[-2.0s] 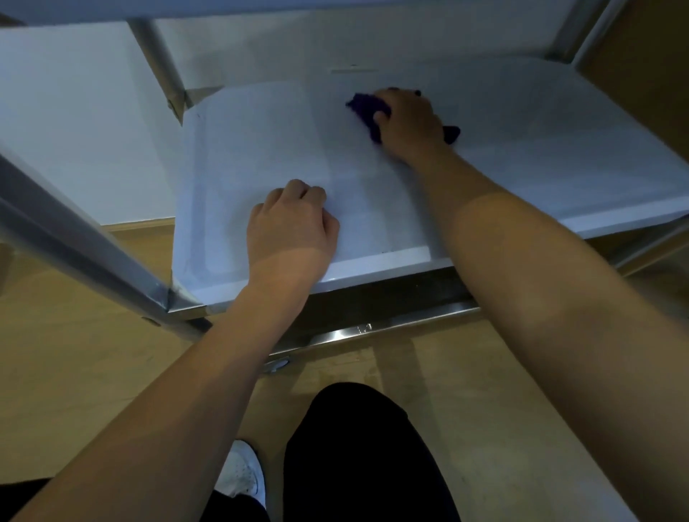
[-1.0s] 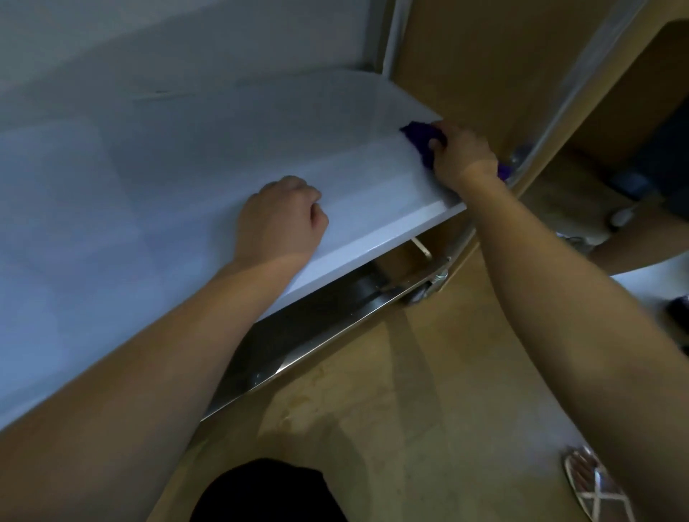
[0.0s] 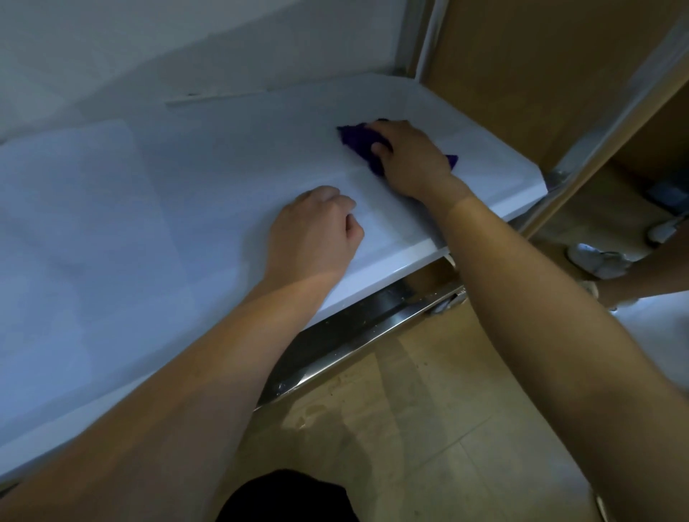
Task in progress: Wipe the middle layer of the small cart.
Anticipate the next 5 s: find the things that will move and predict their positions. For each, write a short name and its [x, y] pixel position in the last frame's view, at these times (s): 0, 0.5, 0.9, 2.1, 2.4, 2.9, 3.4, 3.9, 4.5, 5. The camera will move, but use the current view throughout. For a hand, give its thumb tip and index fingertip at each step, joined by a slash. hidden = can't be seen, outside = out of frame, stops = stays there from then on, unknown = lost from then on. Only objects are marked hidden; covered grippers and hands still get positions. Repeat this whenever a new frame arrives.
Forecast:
purple cleaning cloth: [377, 144] [422, 119] [393, 125] [369, 111] [350, 144] [354, 157] [355, 157] [322, 145] [269, 131] [161, 141]
left hand: [344, 215]/[346, 200] [345, 215]/[346, 208] [345, 219]/[350, 212] [347, 219]/[352, 214] [349, 217]/[353, 208] [350, 216]/[349, 207] [228, 251]/[232, 240] [227, 251]/[231, 234] [224, 253]/[230, 238] [226, 249]/[225, 250]
right hand: [378, 140]/[370, 122] [415, 111]/[414, 104] [394, 120]/[385, 107] [362, 106]/[355, 94] [359, 145]/[343, 128] [351, 158]/[338, 139] [351, 154]/[338, 138] [315, 139]/[306, 124] [264, 127]/[254, 116] [154, 144]/[138, 133]

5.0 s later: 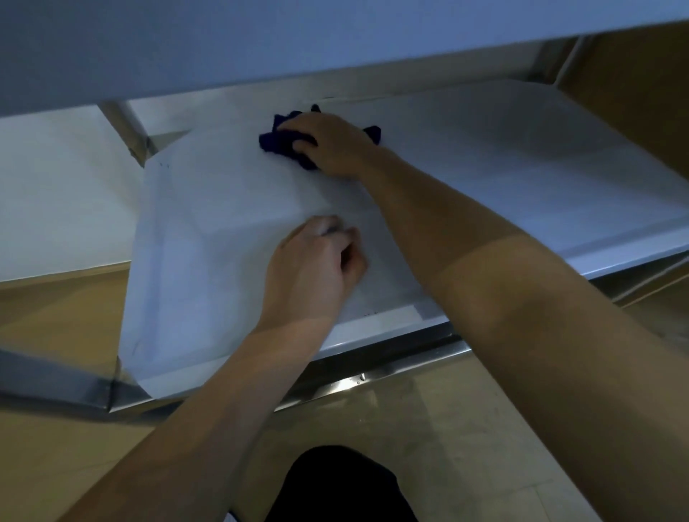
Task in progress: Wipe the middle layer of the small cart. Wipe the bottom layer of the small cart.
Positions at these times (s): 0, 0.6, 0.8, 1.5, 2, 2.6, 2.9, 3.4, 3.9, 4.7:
purple cleaning cloth: [304, 139] [365, 170] [426, 161] [408, 200] [306, 244] [297, 256] [296, 260] [273, 392] [271, 408] [284, 332]
left hand: [356, 245]/[350, 246] [354, 241]/[353, 225] [356, 236]/[350, 210] [294, 270]/[289, 256] [250, 297]/[246, 284] [238, 291]/[242, 276] [234, 287]/[241, 276] [176, 453]/[190, 439] [206, 480]/[210, 455] [239, 450]/[235, 420]
right hand: [299, 142]/[286, 131] [364, 172]/[349, 155] [424, 158]/[417, 137] [405, 200]/[398, 174] [308, 244]/[291, 220] [278, 269]/[287, 233] [280, 266]/[281, 237] [267, 417]/[253, 366] [268, 421]/[255, 389] [273, 340]/[271, 318]

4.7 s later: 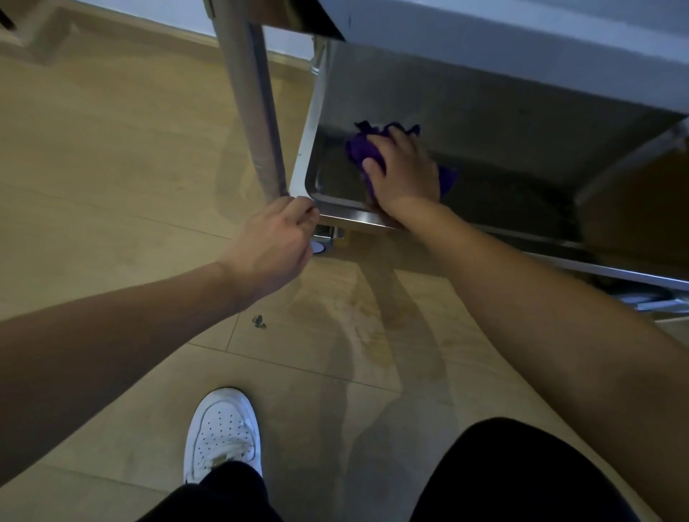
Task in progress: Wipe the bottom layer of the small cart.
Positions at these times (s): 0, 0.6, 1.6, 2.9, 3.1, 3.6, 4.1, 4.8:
purple cleaning cloth: [382, 157] [321, 162] [374, 180] [397, 156] [410, 179] [352, 187] [332, 187] [452, 214]
left hand: [302, 242]/[304, 215] [307, 242]/[306, 216] [348, 220]/[345, 206] [332, 208]/[330, 204] [330, 210]/[322, 203] [298, 241]/[310, 221] [287, 243]/[300, 229] [376, 245]/[380, 228]
right hand: [370, 157]/[374, 136] [310, 166]/[299, 143] [374, 189]/[364, 163] [397, 161]/[393, 134] [403, 182]/[402, 157] [350, 194]/[342, 171] [329, 197]/[316, 173] [442, 223]/[443, 202]

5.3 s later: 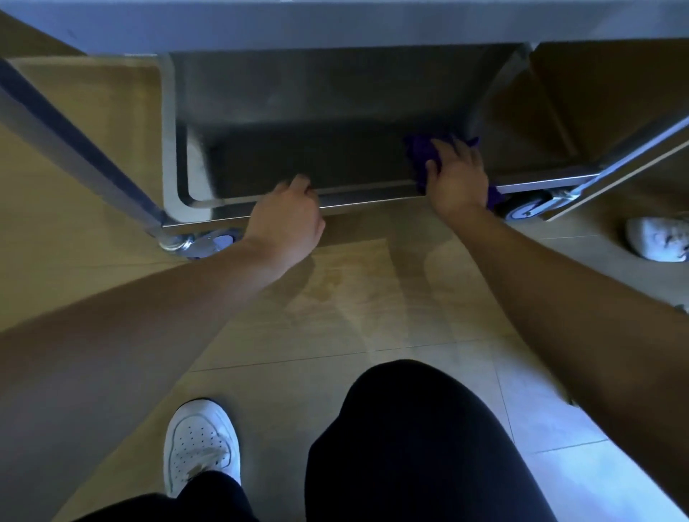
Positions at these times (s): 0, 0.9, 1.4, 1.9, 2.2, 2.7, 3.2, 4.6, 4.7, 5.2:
purple cleaning cloth: [439, 164] [364, 164] [397, 161] [476, 148] [518, 147] [465, 146] [435, 137] [450, 93] [485, 99] [401, 84]
left hand: [314, 212]/[306, 199] [331, 218]/[328, 193] [378, 218]/[381, 190] [439, 194]/[434, 183] [433, 194]/[435, 177] [435, 190]/[433, 181] [432, 192]/[430, 185] [355, 166]/[357, 162] stops
right hand: [433, 161]/[440, 140] [364, 175]/[354, 150] [398, 171]/[391, 147] [469, 150]/[470, 128] [520, 148]/[522, 126] [466, 152]/[461, 129] [435, 142]/[428, 119] [451, 94]/[451, 66] [484, 100]/[493, 73] [399, 86]/[396, 59]

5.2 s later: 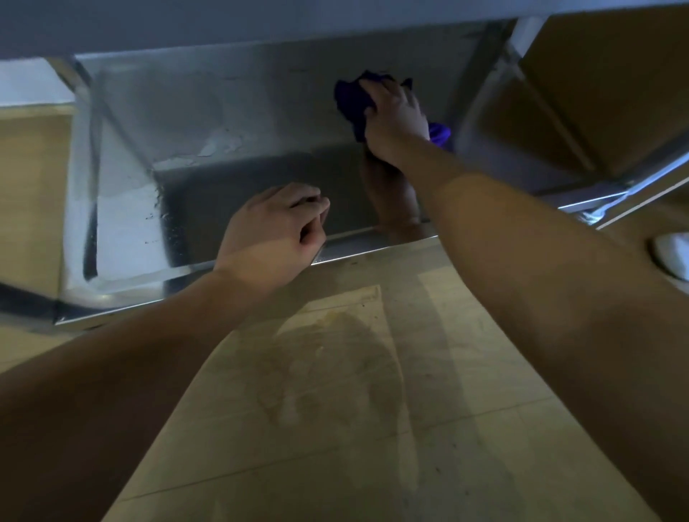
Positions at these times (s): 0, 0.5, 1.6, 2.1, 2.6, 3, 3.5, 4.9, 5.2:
purple cleaning cloth: [372, 105] [392, 137] [341, 137] [317, 140] [206, 147] [128, 146] [137, 143] [298, 108] [384, 107]
left hand: [317, 215]/[323, 205] [306, 215]/[317, 201] [162, 234]/[171, 216] [149, 238]/[151, 225] [119, 256]/[120, 240] [120, 257]/[123, 245] [118, 255]/[128, 256] [260, 205]/[262, 178] [264, 203]/[265, 178]
right hand: [371, 109]/[364, 78] [368, 142]/[380, 106] [327, 142]/[335, 107] [307, 146]/[315, 108] [200, 144]/[195, 106] [116, 152]/[112, 116] [130, 144]/[115, 111] [295, 111]/[286, 82] [384, 106]/[385, 74]

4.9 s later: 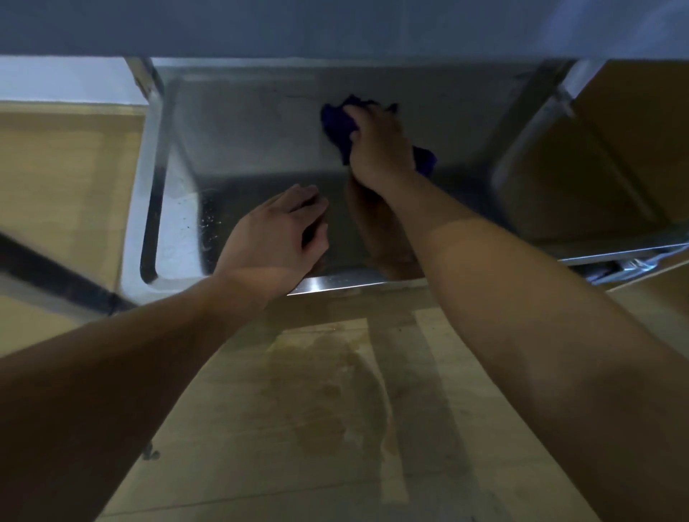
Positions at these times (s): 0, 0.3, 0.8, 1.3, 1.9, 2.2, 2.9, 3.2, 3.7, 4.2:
purple cleaning cloth: [361, 130] [442, 137] [325, 122] [277, 112] [276, 109] [282, 142] [295, 154] [192, 207] [205, 223] [226, 234]
left hand: [324, 220]/[326, 194] [327, 219]/[329, 195] [300, 210]/[294, 200] [297, 214]/[294, 202] [293, 212]/[299, 196] [293, 214]/[299, 201] [218, 274]/[229, 259] [152, 350]/[170, 317] [142, 359]/[166, 315] [121, 380]/[148, 336]
right hand: [359, 133]/[351, 105] [444, 136]/[447, 106] [336, 123]/[319, 101] [282, 116]/[262, 94] [284, 111]/[265, 85] [295, 146]/[272, 122] [296, 156]/[283, 128] [210, 215]/[181, 192] [225, 228]/[196, 205] [247, 242]/[221, 222]

